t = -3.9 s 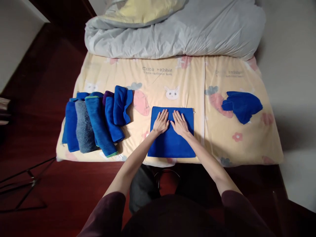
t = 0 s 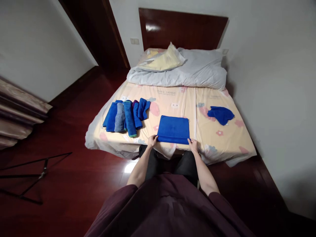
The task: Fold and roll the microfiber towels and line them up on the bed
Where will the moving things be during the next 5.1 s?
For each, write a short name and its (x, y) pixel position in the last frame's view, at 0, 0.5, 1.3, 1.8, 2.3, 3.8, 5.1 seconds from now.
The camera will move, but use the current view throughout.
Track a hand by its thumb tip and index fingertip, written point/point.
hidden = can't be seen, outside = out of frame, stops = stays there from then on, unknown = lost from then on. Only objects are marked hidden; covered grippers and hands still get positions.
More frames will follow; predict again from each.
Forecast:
left hand: (158, 136)/(158, 138) (157, 135)/(157, 138) (157, 134)/(157, 138) (158, 134)/(158, 134) (162, 142)/(166, 136) (158, 136)/(158, 139) (164, 144)/(167, 138)
right hand: (188, 138)/(189, 143) (189, 138)/(188, 141) (189, 138)/(189, 141) (189, 137)/(188, 136) (184, 144)/(181, 139) (189, 139)/(189, 141) (185, 145)/(183, 139)

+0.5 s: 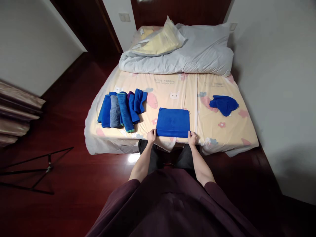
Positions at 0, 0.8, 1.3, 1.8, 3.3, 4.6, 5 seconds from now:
left hand: (155, 129)/(156, 131) (156, 128)/(156, 132) (157, 127)/(157, 128) (162, 135)/(166, 129) (157, 130)/(157, 133) (164, 138)/(166, 132) (163, 137)/(167, 131)
right hand: (189, 131)/(189, 133) (189, 131)/(189, 133) (189, 129)/(189, 129) (184, 137)/(181, 132) (189, 132)/(189, 134) (185, 138)/(183, 133) (184, 138)/(182, 132)

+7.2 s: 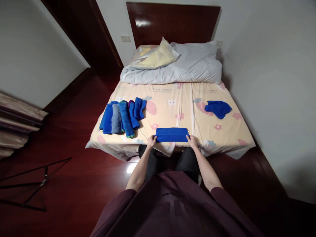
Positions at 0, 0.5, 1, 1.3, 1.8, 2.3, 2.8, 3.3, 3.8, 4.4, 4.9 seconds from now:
left hand: (156, 136)/(156, 139) (156, 137)/(156, 140) (157, 137)/(156, 140) (157, 137)/(156, 140) (159, 139)/(162, 136) (159, 140)/(163, 135) (155, 145)/(160, 141) (156, 137)/(155, 140) (156, 137)/(155, 141) (157, 137)/(155, 139) (161, 134)/(157, 135)
right hand: (186, 136)/(187, 139) (187, 136)/(188, 139) (186, 136)/(188, 140) (186, 136)/(188, 140) (186, 139)/(182, 136) (187, 141)/(182, 135) (189, 144)/(185, 140) (186, 136)/(186, 138) (185, 136)/(186, 138) (186, 136)/(188, 136) (185, 136)/(185, 130)

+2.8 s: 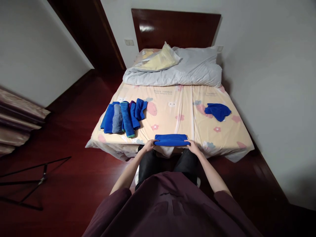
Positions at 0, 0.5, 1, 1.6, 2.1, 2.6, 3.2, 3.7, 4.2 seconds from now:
blue microfiber towel: (171, 140) (171, 139) (171, 139) (171, 139) (171, 137) (169, 129) (165, 124) (141, 120) (136, 119)
left hand: (155, 145)/(159, 142) (156, 137)/(155, 141) (156, 138)/(155, 141) (157, 138)/(155, 139) (161, 134)/(157, 136) (166, 128)/(164, 124) (165, 133)/(160, 125) (146, 130)/(141, 126) (141, 128)/(136, 125)
right hand: (188, 145)/(184, 141) (185, 137)/(186, 139) (185, 138)/(186, 140) (186, 138)/(187, 137) (185, 137)/(185, 131) (167, 134)/(167, 124) (158, 122)/(161, 119) (130, 119)/(135, 117) (125, 120)/(130, 117)

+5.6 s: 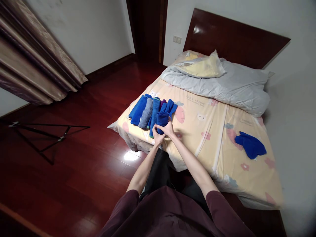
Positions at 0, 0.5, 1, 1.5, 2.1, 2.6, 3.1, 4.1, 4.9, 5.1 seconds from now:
blue microfiber towel: (251, 145) (251, 145) (251, 145) (251, 145) (251, 145) (228, 160) (249, 168) (286, 205) (234, 192) (228, 190)
left hand: (166, 132)/(157, 125) (168, 133)/(165, 126) (176, 145)/(179, 143) (182, 168)/(187, 167) (191, 168)/(193, 169) (230, 178)/(229, 167) (261, 189)/(253, 174) (200, 197)/(197, 197) (160, 156)/(155, 154) (159, 152)/(159, 151)
right hand: (156, 124)/(163, 116) (159, 130)/(167, 119) (190, 136)/(194, 130) unknown

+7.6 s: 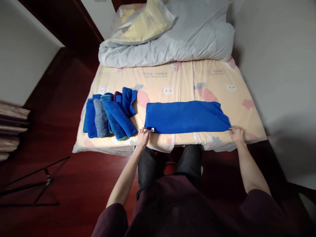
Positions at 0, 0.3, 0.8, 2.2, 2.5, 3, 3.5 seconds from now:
left hand: (150, 134)/(153, 133) (148, 134)/(151, 134) (149, 136)/(153, 133) (164, 129)/(165, 122) (164, 129)/(166, 122) (181, 128)/(181, 121) (156, 125)/(153, 119)
right hand: (231, 130)/(228, 130) (227, 133)/(222, 131) (217, 134)/(214, 131) (218, 125)/(217, 118) (218, 125)/(218, 118) stops

